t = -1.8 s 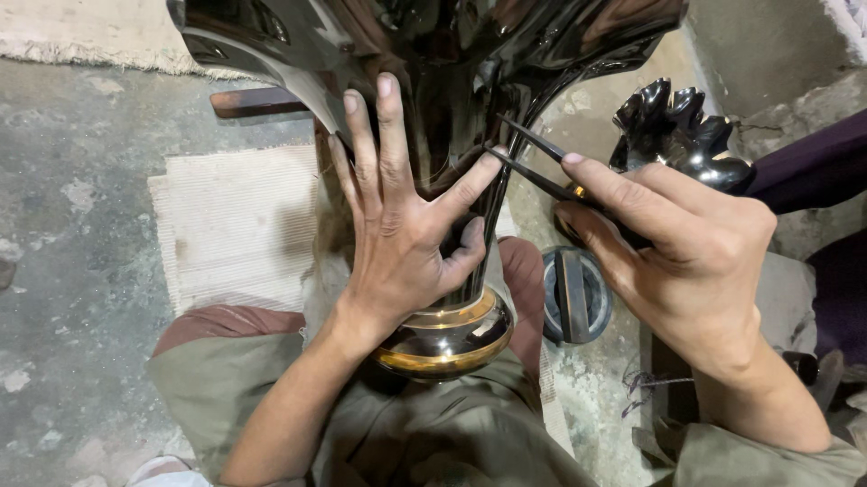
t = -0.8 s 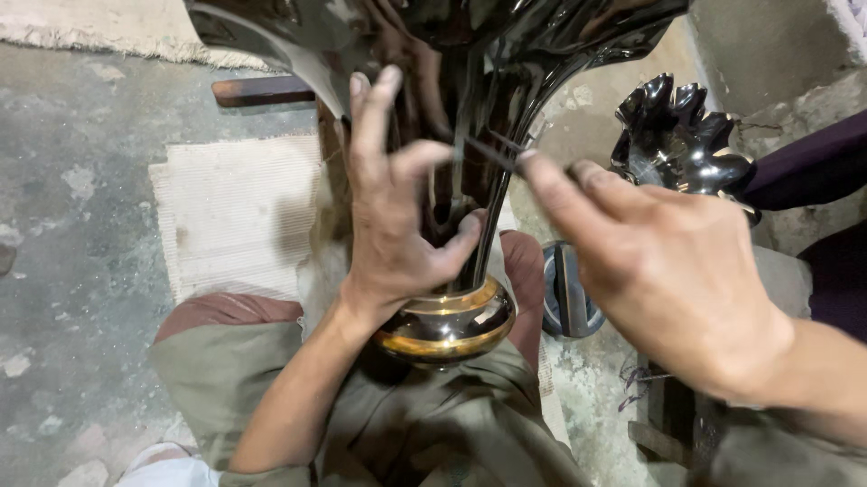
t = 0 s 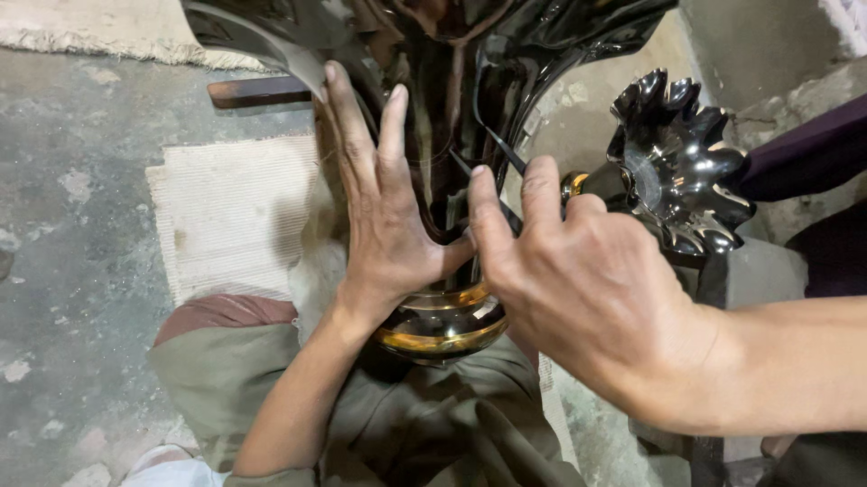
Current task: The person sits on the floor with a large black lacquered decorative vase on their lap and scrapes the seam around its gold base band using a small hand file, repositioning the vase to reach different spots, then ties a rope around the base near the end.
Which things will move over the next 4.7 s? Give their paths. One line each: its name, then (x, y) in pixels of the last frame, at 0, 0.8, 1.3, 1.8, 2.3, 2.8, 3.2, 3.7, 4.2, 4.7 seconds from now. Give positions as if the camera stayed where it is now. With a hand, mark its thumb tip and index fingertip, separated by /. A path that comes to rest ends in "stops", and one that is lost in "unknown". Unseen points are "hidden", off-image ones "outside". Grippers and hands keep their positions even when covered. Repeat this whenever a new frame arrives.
large black vase with gold-banded base: (436, 138) (455, 130) (466, 121) (469, 120) (495, 129) (546, 114) (558, 111) stops
metal divider compass: (512, 183) (533, 167) (549, 141) (529, 134) (591, 140) (622, 148) stops
left hand: (496, 213)/(388, 101) (489, 225)/(498, 117) (501, 217)/(507, 120) (502, 212)/(506, 119) (510, 218)/(492, 105) (537, 168)/(529, 60) (544, 160)/(535, 51) (546, 155)/(538, 47) (550, 152)/(541, 44) unknown
right hand: (540, 241)/(491, 171) (584, 205)/(541, 138) (590, 176)/(565, 125) (592, 217)/(575, 113) (640, 176)/(621, 111) (636, 149)/(632, 131) (612, 168)/(637, 120) stops

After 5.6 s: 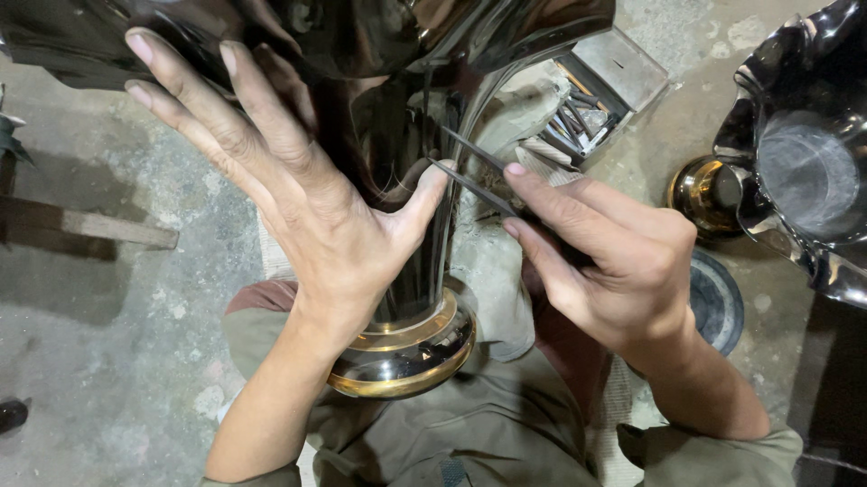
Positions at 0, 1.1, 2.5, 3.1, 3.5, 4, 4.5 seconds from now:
large black vase with gold-banded base: (393, 160) hidden (343, 180) (376, 170) (384, 163) (396, 166) (390, 173)
metal divider compass: (515, 192) (514, 192) (452, 222) (464, 207) (463, 184) (458, 159) (457, 166)
right hand: (516, 220)/(517, 167) (515, 220)/(516, 170) (504, 285)/(427, 208) (531, 234)/(478, 175) (539, 207)/(486, 169) (544, 203)/(487, 161) (542, 199)/(486, 158)

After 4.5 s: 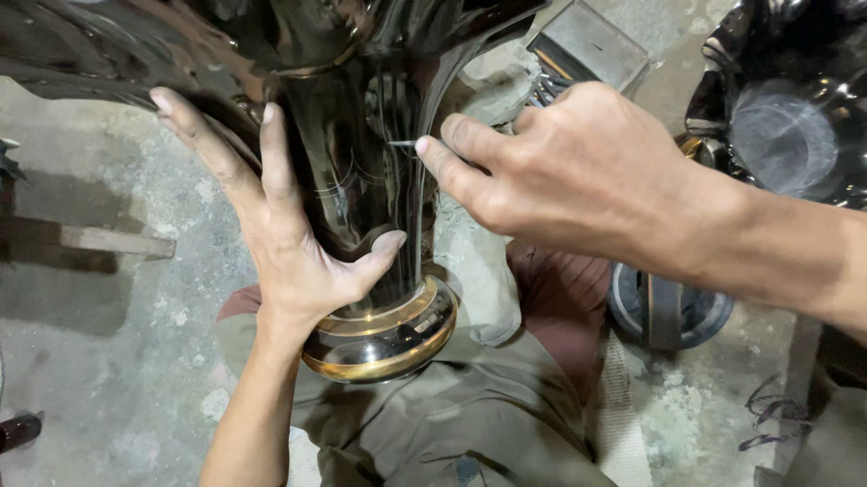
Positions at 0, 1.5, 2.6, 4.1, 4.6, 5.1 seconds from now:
large black vase with gold-banded base: (349, 157) (348, 169) (304, 164) (253, 173) stops
metal divider compass: (409, 145) outside (396, 218) (244, 228) stops
left hand: (397, 243)/(269, 136) (292, 247)/(318, 154) (351, 239)/(350, 197) (314, 230)/(291, 187) stops
right hand: (493, 172)/(436, 136) (15, 149)/outside (404, 245)/(387, 196) (268, 247)/(219, 204) (270, 246)/(221, 208) (268, 245)/(218, 212)

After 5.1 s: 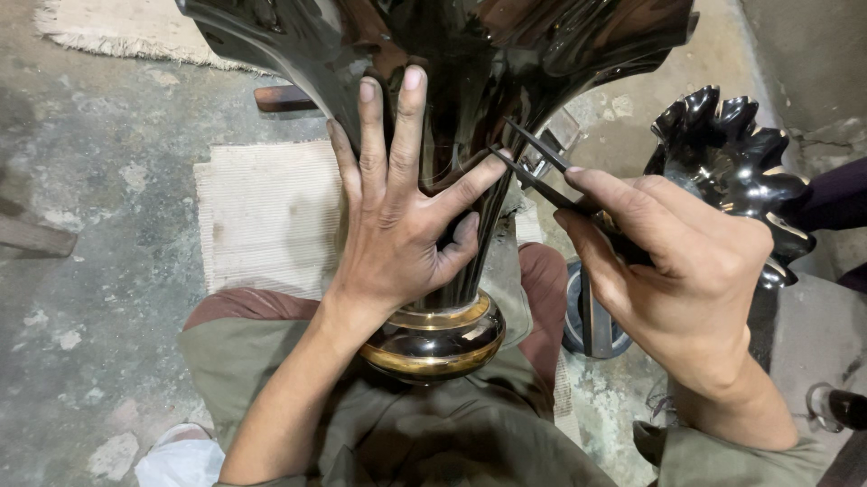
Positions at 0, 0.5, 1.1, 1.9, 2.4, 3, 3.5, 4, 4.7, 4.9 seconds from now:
large black vase with gold-banded base: (444, 152) (441, 150) (440, 152) (418, 166) (435, 164) (471, 156) (470, 154) (500, 151) (550, 141) hidden
metal divider compass: (570, 187) (565, 188) (558, 190) (502, 194) (534, 191) (555, 174) (542, 153) (620, 192) (627, 178) (622, 176)
left hand: (476, 212)/(505, 168) (474, 215)/(503, 167) (471, 213)/(500, 168) (467, 240)/(390, 130) (485, 246)/(442, 130) (497, 247)/(517, 155) (493, 242)/(510, 148) (505, 233)/(483, 123) (533, 190)/(548, 85) unknown
right hand: (566, 208)/(579, 168) (562, 206)/(576, 165) (553, 207)/(564, 167) (534, 282)/(493, 187) (590, 260)/(530, 205) (605, 202)/(579, 169) (620, 189)/(578, 134) (638, 226)/(635, 160) (615, 199)/(640, 161) (612, 200)/(635, 163)

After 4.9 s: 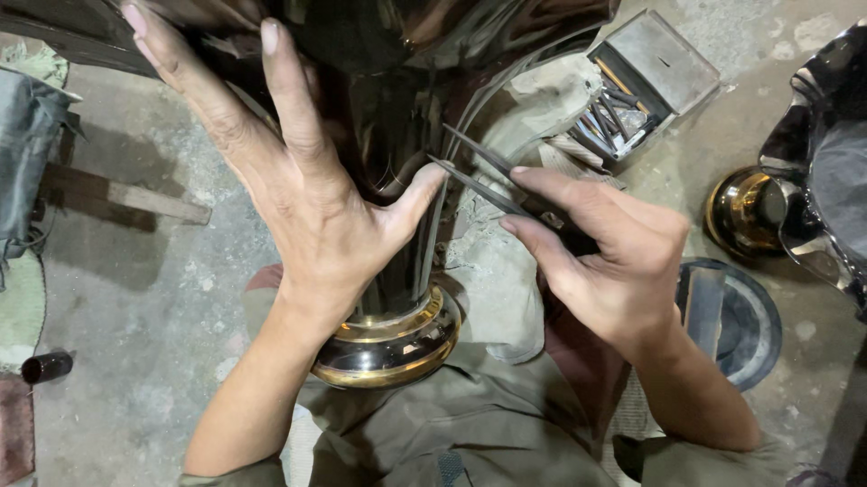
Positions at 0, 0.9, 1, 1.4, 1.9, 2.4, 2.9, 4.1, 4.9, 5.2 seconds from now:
large black vase with gold-banded base: hidden hidden hidden (378, 152) (371, 154) (364, 156) (356, 160) (371, 150) (376, 156) (361, 156)
metal divider compass: (519, 191) (512, 189) (512, 190) (512, 189) (512, 190) (470, 199) (457, 215) (460, 165) (490, 174) (631, 140)
right hand: (513, 221)/(529, 173) (511, 219)/(517, 173) (511, 220)/(518, 176) (512, 218)/(518, 173) (513, 218)/(519, 175) (526, 256)/(463, 183) (503, 270)/(433, 195) (534, 193)/(479, 160) (526, 203)/(487, 157) (553, 135)/(582, 92)

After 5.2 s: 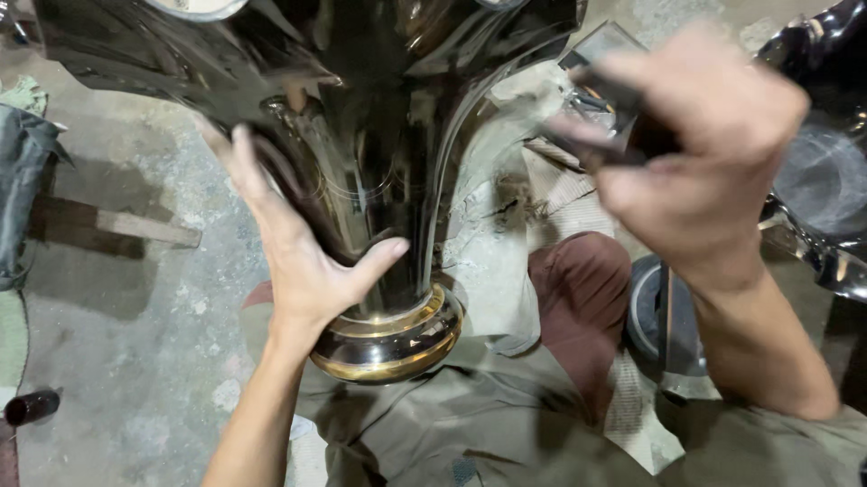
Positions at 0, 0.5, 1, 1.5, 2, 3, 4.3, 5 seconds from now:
large black vase with gold-banded base: (371, 156) (350, 159) (376, 178) (352, 171) (353, 168) (352, 168) (338, 172) (334, 176)
metal divider compass: (610, 122) (314, 127) (142, 195) (393, 219) (429, 213) (418, 207) (406, 212) (397, 227)
left hand: (401, 242)/(241, 144) (332, 252)/(324, 165) (310, 226)/(378, 174) (356, 259)/(269, 148) (405, 239)/(396, 193) (403, 233)/(401, 179) (391, 234)/(327, 188) (396, 242)/(313, 159)
right hand: (544, 122)/(566, 85) (342, 108)/(325, 80) (190, 154)/(179, 140) (390, 242)/(370, 173) (438, 244)/(424, 191) (436, 238)/(409, 189) (459, 260)/(405, 212) (425, 283)/(393, 222)

